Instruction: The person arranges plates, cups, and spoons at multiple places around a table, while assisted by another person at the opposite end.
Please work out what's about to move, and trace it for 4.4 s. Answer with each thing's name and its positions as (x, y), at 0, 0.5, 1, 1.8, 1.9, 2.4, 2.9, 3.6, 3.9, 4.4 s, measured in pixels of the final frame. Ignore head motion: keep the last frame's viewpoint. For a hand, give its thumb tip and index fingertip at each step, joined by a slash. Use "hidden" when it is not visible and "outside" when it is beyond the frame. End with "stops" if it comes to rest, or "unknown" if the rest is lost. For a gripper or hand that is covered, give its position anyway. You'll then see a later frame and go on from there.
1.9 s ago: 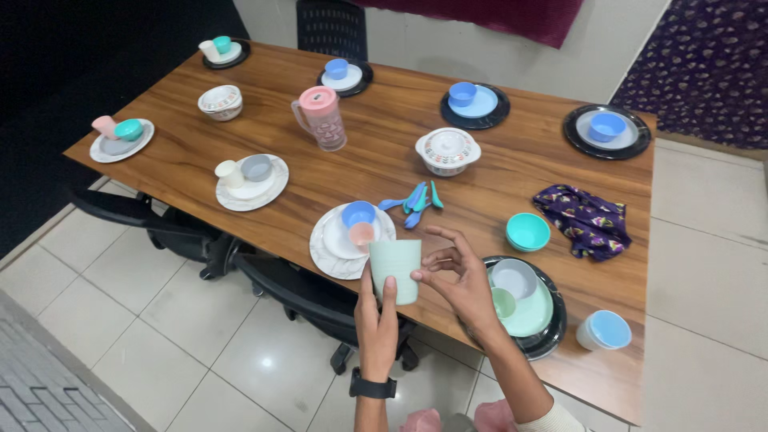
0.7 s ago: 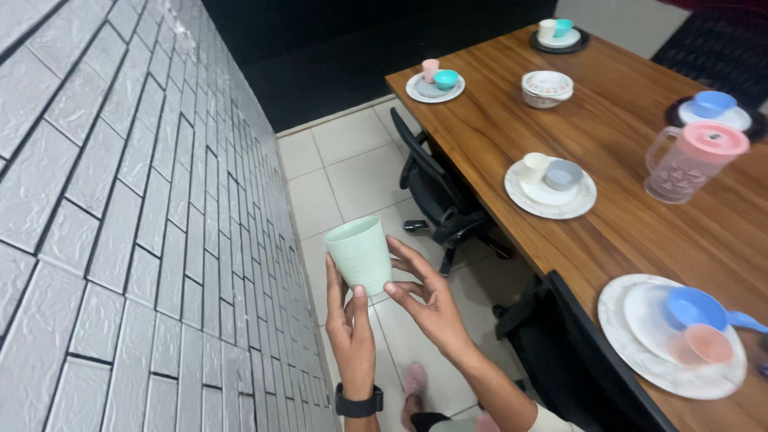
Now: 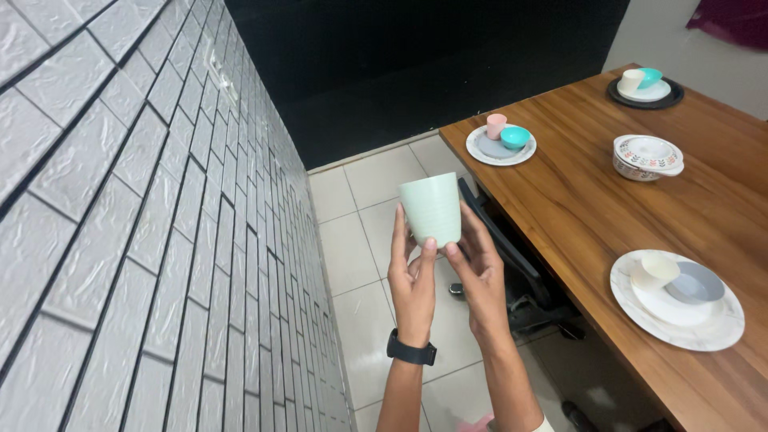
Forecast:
pale green ribbed cup: (432, 210) (351, 122) (377, 63) outside outside outside outside outside outside outside
left hand: (433, 242)/(401, 208) (352, 148)/(332, 126) (369, 80)/(363, 59) (412, 3)/outside outside outside outside outside outside outside
right hand: (444, 246)/(461, 206) (357, 142)/(374, 123) (374, 78)/(394, 69) (424, 3)/outside outside outside outside outside outside outside

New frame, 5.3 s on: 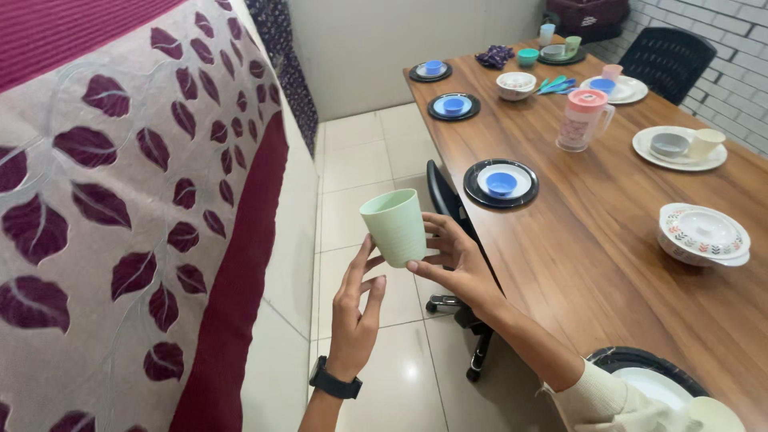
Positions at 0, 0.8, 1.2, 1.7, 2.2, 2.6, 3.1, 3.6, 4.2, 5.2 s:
pale green ribbed cup: (395, 227) (347, 112) (386, 85) (425, 84) (447, 96) (477, 150) (483, 172) (487, 163) stops
left hand: (381, 277)/(368, 235) (342, 150)/(345, 126) (377, 116)/(382, 97) (415, 105)/(428, 94) (443, 120)/(459, 116) (448, 148)/(462, 146) (444, 149)/(458, 146) (443, 146)/(457, 144) (428, 99)/(441, 94) outside
right hand: (409, 267)/(416, 216) (356, 150)/(378, 131) (393, 121)/(411, 109) (429, 116)/(455, 112) (452, 133)/(469, 133) (475, 182)/(480, 185) (479, 201)/(483, 201) (475, 197)/(493, 196) (458, 120)/(470, 122) outside

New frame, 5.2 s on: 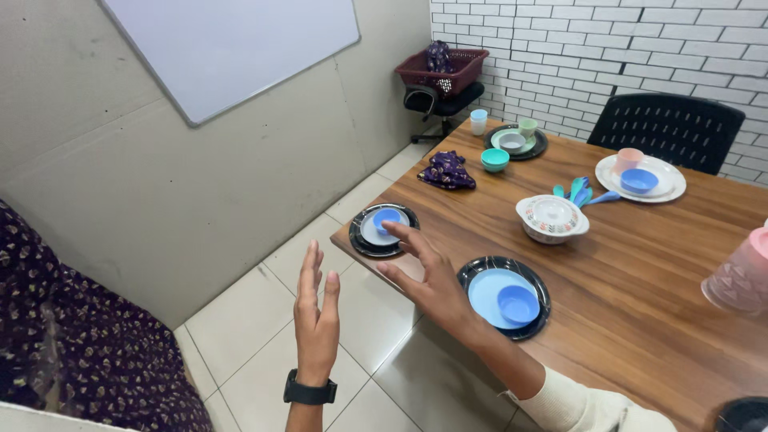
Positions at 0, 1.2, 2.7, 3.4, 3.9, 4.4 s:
light blue cup: (479, 118) (479, 118) (479, 118) hidden hidden (492, 142)
left hand: (333, 272)/(313, 241) (272, 87)/(271, 76) (399, 34)/(414, 26) (464, 61)/(477, 44) (493, 84)/(505, 80) (502, 88)/(513, 86)
right hand: (378, 266)/(385, 222) (308, 81)/(317, 65) (419, 47)/(434, 39) (465, 54)/(480, 52) (490, 126)/(499, 126) (483, 159)/(486, 156)

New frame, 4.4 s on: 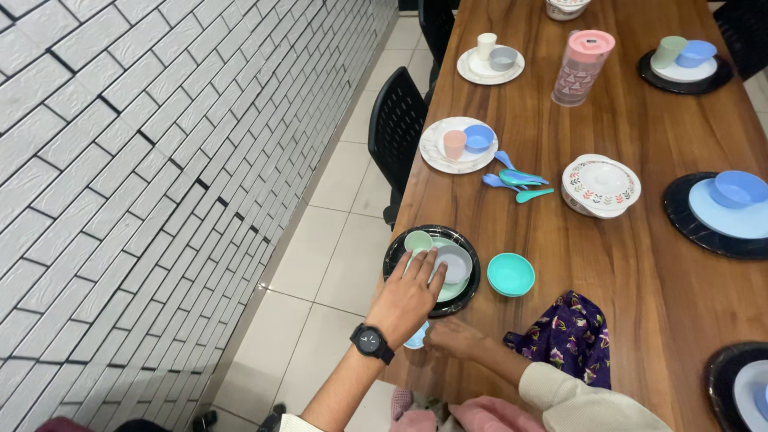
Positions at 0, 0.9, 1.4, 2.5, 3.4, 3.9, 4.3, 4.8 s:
light blue cup: (415, 335) (425, 332) (428, 331) (428, 329) (418, 253) (418, 241) (454, 274) (622, 390)
left hand: (424, 290)/(439, 259) (400, 297)/(420, 274) (400, 298)/(417, 275) (399, 301)/(415, 279) (404, 256)/(408, 229) (405, 265)/(403, 224) (440, 296)/(443, 252) (584, 401)/(591, 334)
right hand: (437, 350)/(429, 346) (447, 347)/(439, 346) (449, 347)/(439, 345) (448, 343)/(445, 344) (424, 284)/(431, 252) (418, 281)/(449, 245) (435, 327)/(486, 284) outside/(688, 421)

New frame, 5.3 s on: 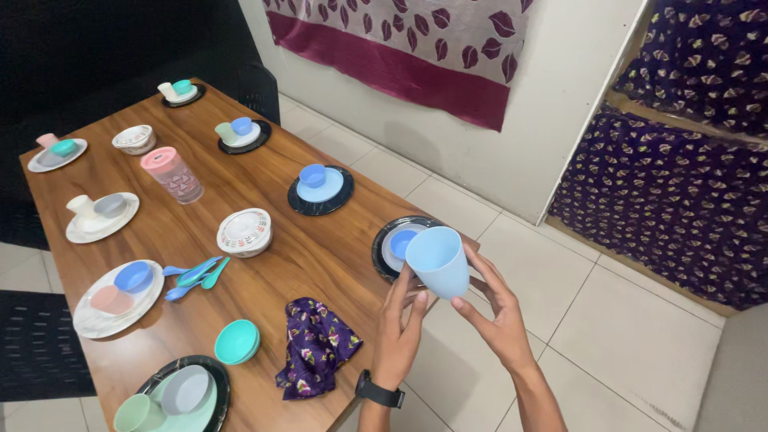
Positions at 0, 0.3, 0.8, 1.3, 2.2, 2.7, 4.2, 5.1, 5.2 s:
light blue cup: (438, 262) (451, 244) (432, 151) (386, 149) (396, 178) (409, 210) (390, 218) stops
left hand: (425, 293)/(409, 258) (439, 267)/(422, 240) (424, 163)/(412, 150) (382, 157)/(369, 155) (409, 186)/(395, 189) (425, 244)/(413, 252) (389, 245)/(372, 254) (239, 376)/(218, 382) (232, 393)/(213, 399)
right hand: (450, 301)/(465, 249) (477, 268)/(476, 235) (459, 164)/(451, 147) (413, 146)/(402, 141) (407, 180)/(388, 173) (420, 215)/(402, 202) (382, 211)/(368, 194) (289, 281)/(272, 268) (286, 286)/(269, 271)

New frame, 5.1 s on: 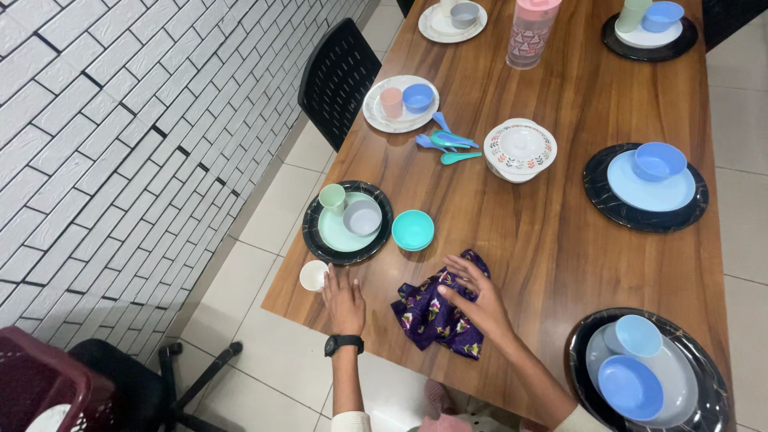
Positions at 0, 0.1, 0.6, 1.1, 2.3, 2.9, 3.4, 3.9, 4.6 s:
white plastic cup: (314, 276) (314, 276) (322, 281) (633, 332) outside outside outside outside (667, 62)
left hand: (357, 283)/(346, 268) (347, 282)/(339, 268) (340, 285)/(341, 285) (605, 375)/(610, 362) outside outside outside outside (706, 76)/(665, 51)
right hand: (442, 290)/(448, 257) (435, 291)/(443, 257) (465, 298)/(477, 266) (667, 375)/(687, 322) outside outside outside outside outside/(724, 30)

